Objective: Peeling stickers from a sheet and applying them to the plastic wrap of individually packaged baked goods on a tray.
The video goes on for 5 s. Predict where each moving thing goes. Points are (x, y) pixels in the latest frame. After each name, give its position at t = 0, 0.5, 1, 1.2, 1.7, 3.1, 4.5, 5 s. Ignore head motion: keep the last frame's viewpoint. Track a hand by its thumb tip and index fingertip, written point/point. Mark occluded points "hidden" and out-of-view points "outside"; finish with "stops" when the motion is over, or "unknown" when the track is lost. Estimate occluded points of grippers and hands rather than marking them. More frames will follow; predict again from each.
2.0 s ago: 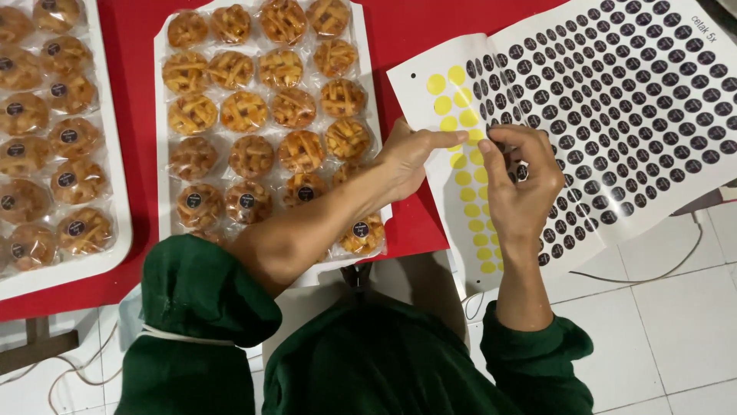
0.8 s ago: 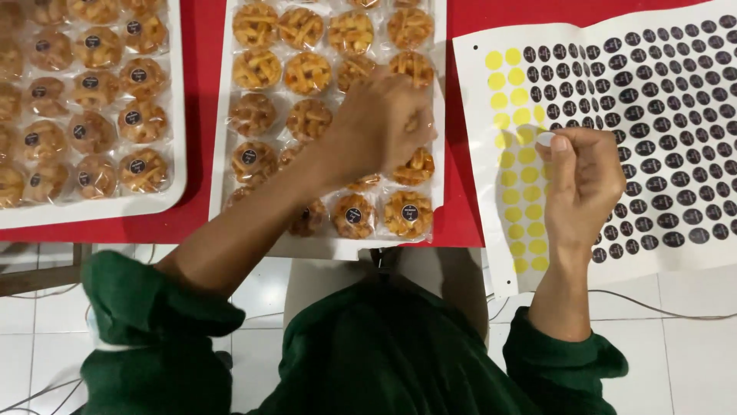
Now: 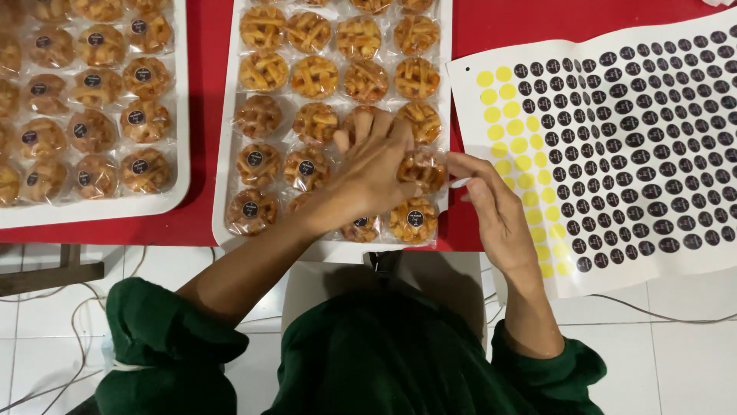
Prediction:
sheet of round stickers: (610, 159) (610, 159) (610, 159) (610, 159) (610, 159) (610, 159) (610, 159) (695, 154)
wrapped lattice pastry: (423, 171) (422, 155) (436, 187) (434, 191) (431, 187) (419, 178) (415, 171) (415, 171)
round black sticker: (459, 182) (472, 169) (455, 201) (448, 198) (442, 195) (417, 172) stops
left hand: (408, 187)/(410, 147) (418, 182)/(441, 120) (439, 215)/(470, 158) (437, 219)/(471, 161) (436, 217)/(468, 157) (382, 133)/(384, 127) (513, 92)/(499, 35) (536, 7)/(516, 2)
right hand: (476, 175)/(447, 153) (519, 165)/(481, 152) (450, 205)/(453, 205) (448, 202)/(447, 203) (446, 195)/(444, 198) (408, 194)/(418, 158) (533, 162)/(568, 117) (565, 146)/(604, 102)

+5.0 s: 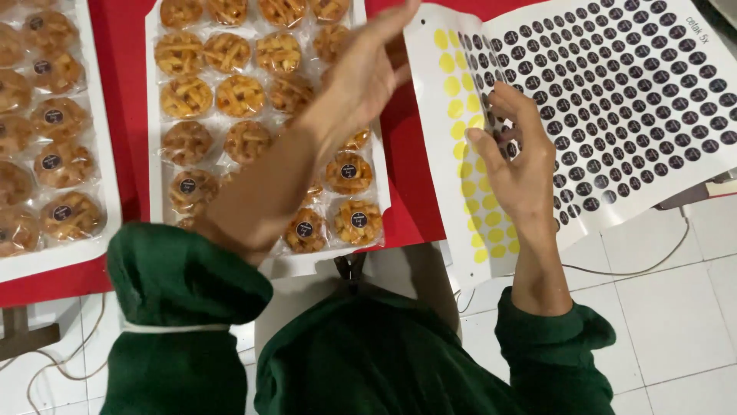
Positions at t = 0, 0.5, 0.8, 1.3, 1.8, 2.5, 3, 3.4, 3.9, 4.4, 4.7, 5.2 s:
sheet of round stickers: (578, 121) (551, 124) (556, 122) (560, 122) (561, 122) (563, 126) (565, 128) (566, 128) (550, 144) (526, 146) stops
wrapped lattice pastry: (356, 137) (356, 137) (356, 137) (356, 137) (356, 137) (356, 137) (356, 137) (356, 137) (356, 137) (356, 137) (352, 130) (349, 108)
round black sticker: hidden hidden hidden hidden hidden hidden (474, 111) (476, 108) (461, 129) (461, 119) (459, 129) (454, 137)
left hand: (417, 7)/(412, 4) (436, 108)/(424, 96) (449, 103)/(440, 87) (457, 105)/(450, 87) (456, 110)/(447, 88) (443, 117)/(436, 96) (439, 112)/(432, 101) (439, 107)/(430, 101) (429, 56)/(368, 0) (346, 133)/(326, 129) (366, 141)/(337, 121) (360, 125)/(368, 74)
right hand: (475, 130)/(500, 85) (465, 118)/(476, 100) (465, 114)/(471, 104) (488, 103)/(480, 105) (482, 107)/(478, 104) (499, 106)/(480, 106) (474, 115)/(481, 103) (489, 108)/(482, 105) (472, 126)/(470, 131) (472, 117)/(472, 124) (471, 123)/(468, 130) (460, 131)/(460, 131)

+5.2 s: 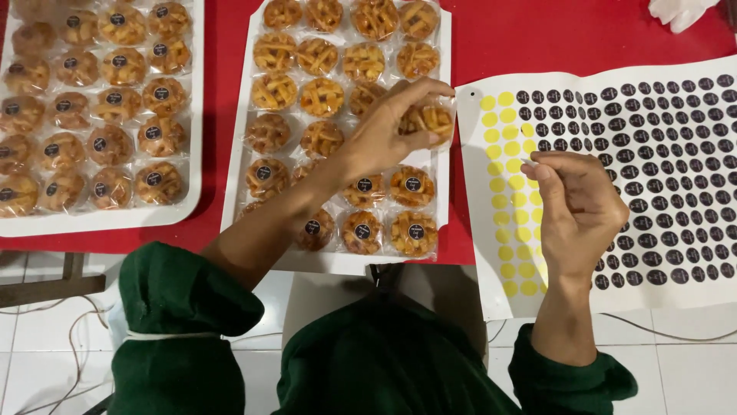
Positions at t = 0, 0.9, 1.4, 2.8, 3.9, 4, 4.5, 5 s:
sheet of round stickers: (610, 187) (610, 187) (610, 187) (610, 187) (671, 193) (674, 193) (677, 183) (673, 185)
wrapped lattice pastry: (427, 122) (464, 171) (457, 173) (416, 135) (419, 145) stops
round black sticker: (530, 165) (473, 177) (467, 178) (422, 133) (420, 141) stops
left hand: (432, 139)/(452, 93) (464, 201)/(499, 140) (456, 200)/(491, 141) (424, 154)/(434, 118) (509, 118)/(513, 94) (516, 122)/(512, 105) (522, 143)/(535, 111) (531, 145)/(543, 106)
right hand: (540, 160)/(539, 161) (484, 181)/(478, 184) (481, 181)/(467, 183) (493, 181)/(505, 139) (542, 156)/(551, 129) (542, 154)/(549, 133) (538, 155)/(548, 145) (553, 147)/(547, 149)

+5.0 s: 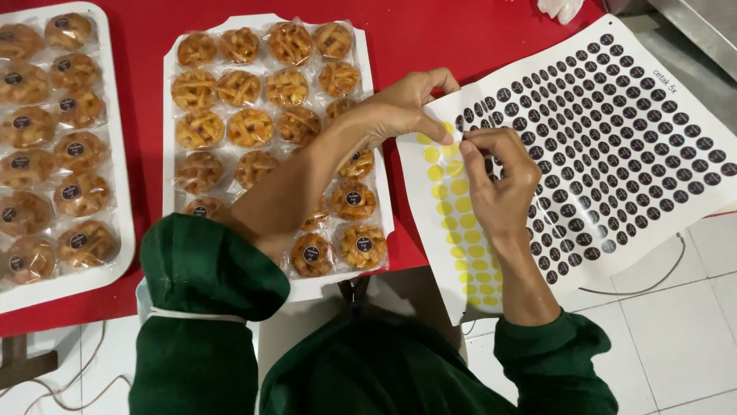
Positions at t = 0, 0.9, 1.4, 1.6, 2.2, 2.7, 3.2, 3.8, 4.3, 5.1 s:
sheet of round stickers: (570, 161) (512, 189) stops
wrapped lattice pastry: (300, 168) (300, 168) (300, 168) (300, 168) (308, 168) (290, 143) (357, 191) (374, 199) (373, 197) (355, 193)
round black sticker: (458, 136) (475, 147) (470, 156) (473, 156) (441, 170) (438, 177) (411, 196) (391, 204) (384, 202) (364, 195)
left hand: (452, 143)/(456, 105) (399, 89)/(398, 79) (309, 173)/(301, 150) (317, 174)/(289, 190) (314, 180)/(313, 130) (300, 154)/(302, 119) (370, 208)/(381, 163) (369, 227)/(396, 168) (369, 223)/(393, 168) (371, 213)/(375, 158)
right hand: (468, 142)/(464, 144) (496, 147)/(489, 147) (494, 145)/(490, 153) (496, 144)/(490, 153) (462, 165)/(458, 168) (460, 170)/(453, 177) (433, 202)/(437, 192) (401, 214)/(402, 210) (397, 210)/(395, 206) (378, 245)/(379, 174)

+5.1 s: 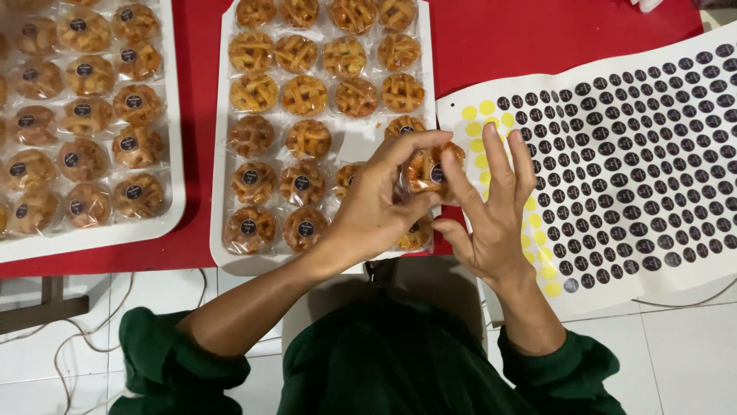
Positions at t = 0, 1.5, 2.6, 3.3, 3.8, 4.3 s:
wrapped lattice pastry: (432, 171) hidden hidden (355, 141) stops
round black sticker: (439, 174) hidden hidden (355, 140) stops
left hand: (434, 195)/(450, 137) (356, 138)/(379, 135) (361, 137)/(382, 137) unknown
right hand: (439, 228)/(447, 155) (528, 176)/(538, 151) (518, 180)/(514, 163) (527, 178)/(524, 162) (526, 177)/(522, 160) (580, 163)/(592, 143)

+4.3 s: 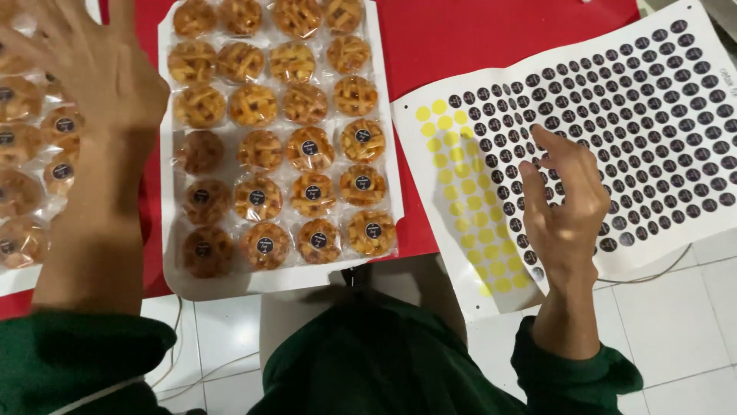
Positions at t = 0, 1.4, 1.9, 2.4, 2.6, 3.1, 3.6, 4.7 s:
sheet of round stickers: (578, 159) (606, 163) (604, 161) (603, 157) (603, 157) (601, 167) (533, 186) (533, 186)
round black sticker: hidden hidden hidden (491, 100) (494, 101) (503, 100) (517, 150) (477, 174)
left hand: (99, 76)/outside (464, 116)/(512, 25) (472, 118)/(516, 37) (472, 114)/(516, 37) (474, 115)/(523, 43) (457, 102)/(512, 47) (322, 66)/(280, 73) (282, 154)/(258, 143)
right hand: (529, 158)/(538, 138) (483, 114)/(484, 110) (493, 110)/(487, 115) (491, 102)/(495, 116) (495, 104)/(498, 115) (517, 101)/(511, 107) (534, 137)/(529, 146) (493, 166)/(490, 171)

